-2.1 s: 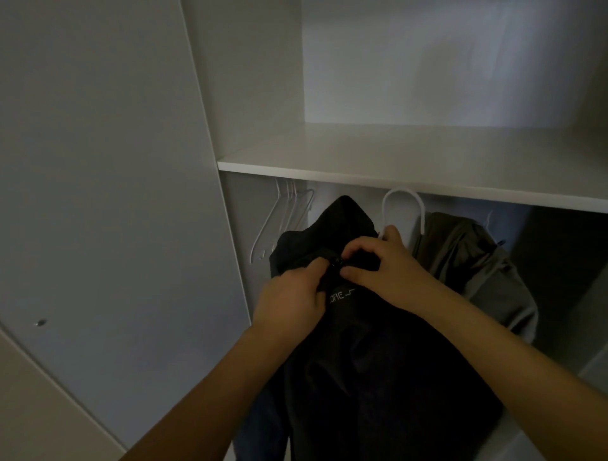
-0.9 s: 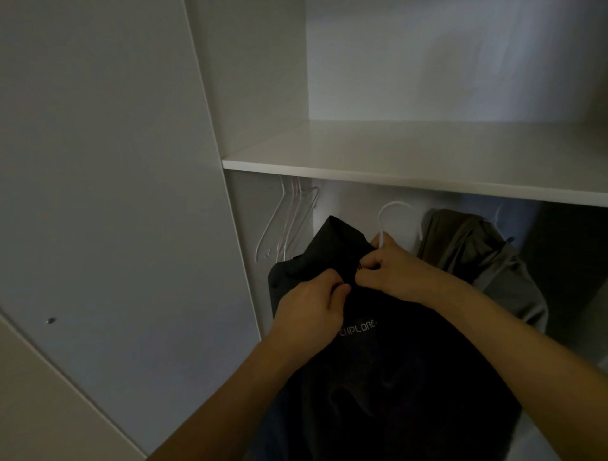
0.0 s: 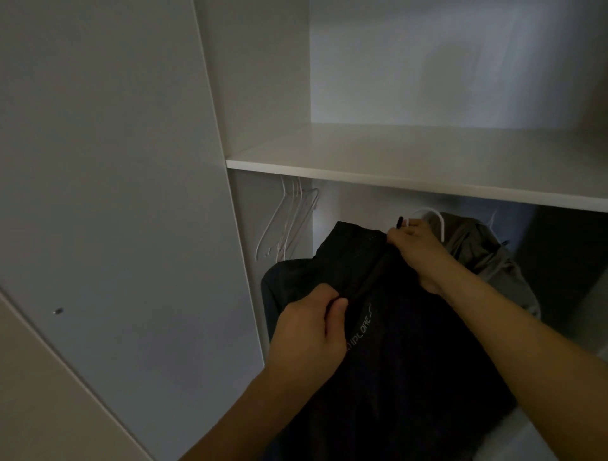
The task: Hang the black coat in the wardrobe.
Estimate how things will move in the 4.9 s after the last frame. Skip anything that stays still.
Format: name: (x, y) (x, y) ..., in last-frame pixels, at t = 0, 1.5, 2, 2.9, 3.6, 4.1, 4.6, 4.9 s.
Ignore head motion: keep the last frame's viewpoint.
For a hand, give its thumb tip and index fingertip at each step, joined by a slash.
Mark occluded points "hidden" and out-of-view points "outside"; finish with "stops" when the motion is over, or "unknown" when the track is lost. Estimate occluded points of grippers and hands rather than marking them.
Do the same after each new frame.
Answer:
black coat: (394, 361) (391, 349) (379, 358) (399, 312) (448, 305) (450, 313) (420, 294) (420, 294)
white wire hanger: (418, 215) (396, 231) (397, 243) (414, 223) (453, 222) (465, 223) (461, 219) (461, 219)
left hand: (343, 297)/(345, 308) (337, 282)/(332, 263) (336, 312)/(328, 323) (402, 265)/(405, 268) (453, 256)/(452, 258) (460, 262)/(454, 270) (501, 325)/(503, 304) outside
right hand: (383, 233)/(392, 229) (376, 199)/(382, 219) (384, 184)/(389, 194) (423, 219)/(416, 210) (466, 219)/(457, 223) (492, 233)/(485, 234) (556, 348)/(567, 329) outside

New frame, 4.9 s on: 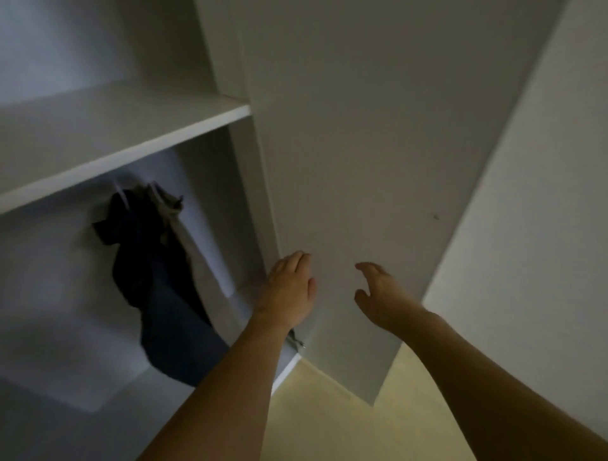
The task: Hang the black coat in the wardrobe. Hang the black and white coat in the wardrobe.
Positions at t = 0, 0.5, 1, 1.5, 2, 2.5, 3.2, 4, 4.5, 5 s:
left hand: (313, 273)/(308, 249) outside outside unknown
right hand: (355, 289)/(357, 261) outside unknown

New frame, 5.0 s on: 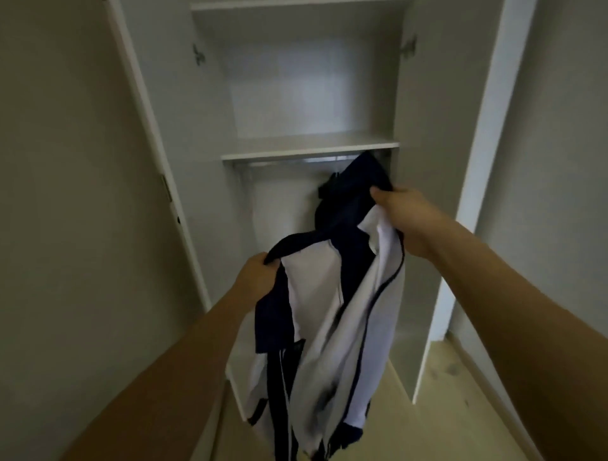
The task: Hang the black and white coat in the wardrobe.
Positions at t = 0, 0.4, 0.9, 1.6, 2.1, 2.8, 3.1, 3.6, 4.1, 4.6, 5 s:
black and white coat: (323, 314) (302, 260) (290, 227) (293, 205) (292, 211) (311, 224) (319, 220) (317, 217) (306, 195) (316, 192) (328, 186)
white wire hanger: hidden hidden hidden (255, 190) (257, 192) (276, 183) (287, 161) (302, 169) (288, 149) (302, 119) (322, 127)
left hand: (276, 260)/(277, 270) (277, 220)/(277, 228) (267, 224)/(273, 225) (255, 192)/(247, 186) (253, 182)/(251, 183) (267, 192)/(269, 198) (278, 171)/(280, 179) (293, 176)/(292, 185) (279, 162)/(282, 169) (291, 203)/(288, 211) (261, 137)/(267, 139)
right hand: (366, 191)/(362, 196) (322, 183)/(324, 192) (287, 160)/(287, 168) (289, 168)/(290, 167) (291, 175)/(295, 174) (304, 182)/(305, 183) (310, 167)/(310, 169) (306, 164)/(306, 169) (299, 150)/(297, 143) (305, 124)/(313, 127) (336, 132)/(339, 131)

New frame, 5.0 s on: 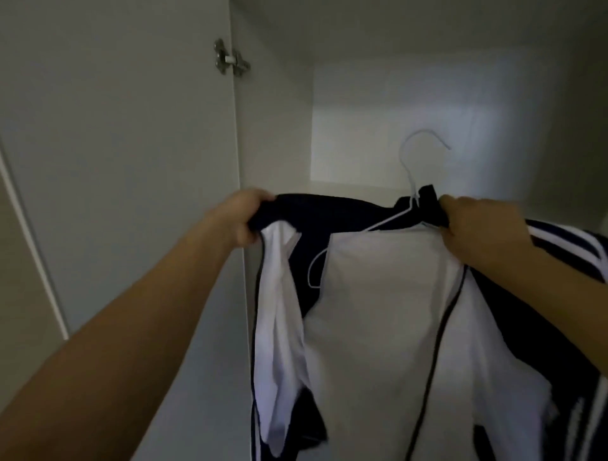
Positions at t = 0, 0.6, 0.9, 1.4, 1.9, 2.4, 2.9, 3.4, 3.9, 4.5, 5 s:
black and white coat: (399, 328) (409, 263) (407, 279) (394, 278) (396, 274) (425, 283) (441, 287) (473, 332) (430, 350) (420, 355) (414, 394)
white wire hanger: (414, 204) (461, 86) (459, 60) (444, 88) (469, 99) (505, 78) (539, 88) (576, 174) (498, 211) (478, 253) (465, 286)
left hand: (275, 205)/(285, 210) (458, 48)/(451, 66) (364, 159)/(357, 180) (325, 372)/(319, 371) (360, 316)/(331, 305) (366, 318)/(374, 313) (430, 391)/(432, 371) (328, 311)/(333, 324) (391, 223)/(407, 217) (419, 248)/(422, 241) (375, 322)/(376, 311)
right hand: (447, 221)/(456, 220) (420, 142)/(428, 156) (427, 125)/(438, 124) (416, 149)/(416, 149) (436, 153)/(441, 164) (462, 146)/(457, 149) (482, 156)/(485, 163) (551, 208)/(545, 198) (484, 261)/(516, 244) (430, 295)/(435, 263) (430, 316)/(429, 319)

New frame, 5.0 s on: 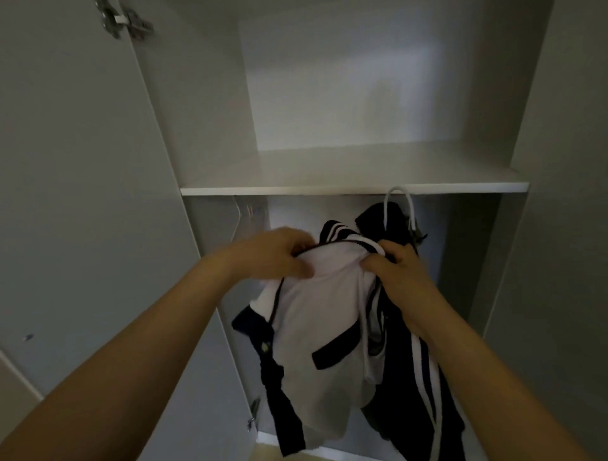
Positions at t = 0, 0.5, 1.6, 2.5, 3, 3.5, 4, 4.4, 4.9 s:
black and white coat: (351, 328) (381, 354) (380, 377) (362, 357) (374, 375) (373, 384) (379, 397) (372, 425) (376, 431)
white wire hanger: (386, 221) (421, 257) (419, 295) (393, 248) (399, 263) (396, 272) (395, 287) (384, 316) (378, 321)
left hand: (311, 271)/(312, 261) (313, 291)/(322, 287) (312, 284)/(329, 276) (308, 269)/(317, 253) (361, 290)/(363, 290) (360, 316)/(358, 307) (340, 306)/(345, 301) (350, 312)/(351, 310) (359, 332)/(358, 331)
right hand: (360, 256)/(357, 258) (394, 298)/(394, 295) (405, 330)/(393, 319) (384, 286)/(375, 273) (389, 305)/(381, 292) (393, 289)/(376, 290) (388, 307)/(373, 309) (375, 331)/(362, 343) (368, 349)/(356, 356)

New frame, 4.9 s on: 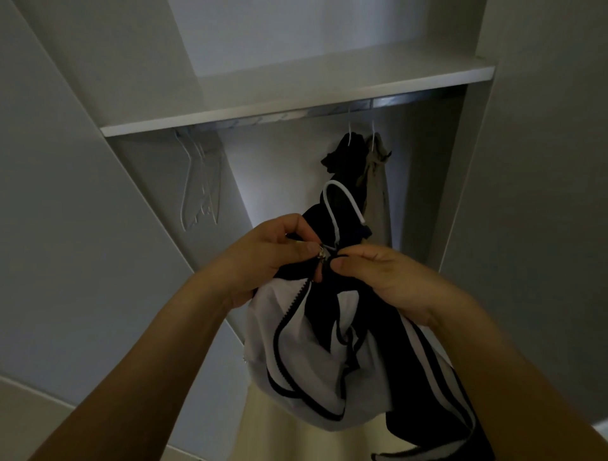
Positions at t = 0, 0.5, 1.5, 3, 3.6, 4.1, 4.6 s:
black and white coat: (342, 337) (345, 328) (357, 287) (347, 310) (348, 305) (346, 302) (331, 290)
white wire hanger: (336, 235) (341, 226) (346, 180) (338, 204) (324, 184) (353, 176) (316, 171)
left hand: (317, 249)/(317, 248) (326, 252)/(324, 246) (319, 235)/(323, 219) (290, 221)/(290, 231) (301, 231)/(292, 222) (279, 215)/(277, 231) (278, 218)/(274, 220)
right hand: (329, 264)/(316, 273) (333, 250)/(323, 258) (329, 195)/(320, 210) (321, 237)/(327, 250) (310, 220)/(311, 232) (333, 207)/(330, 219) (282, 229)/(295, 232)

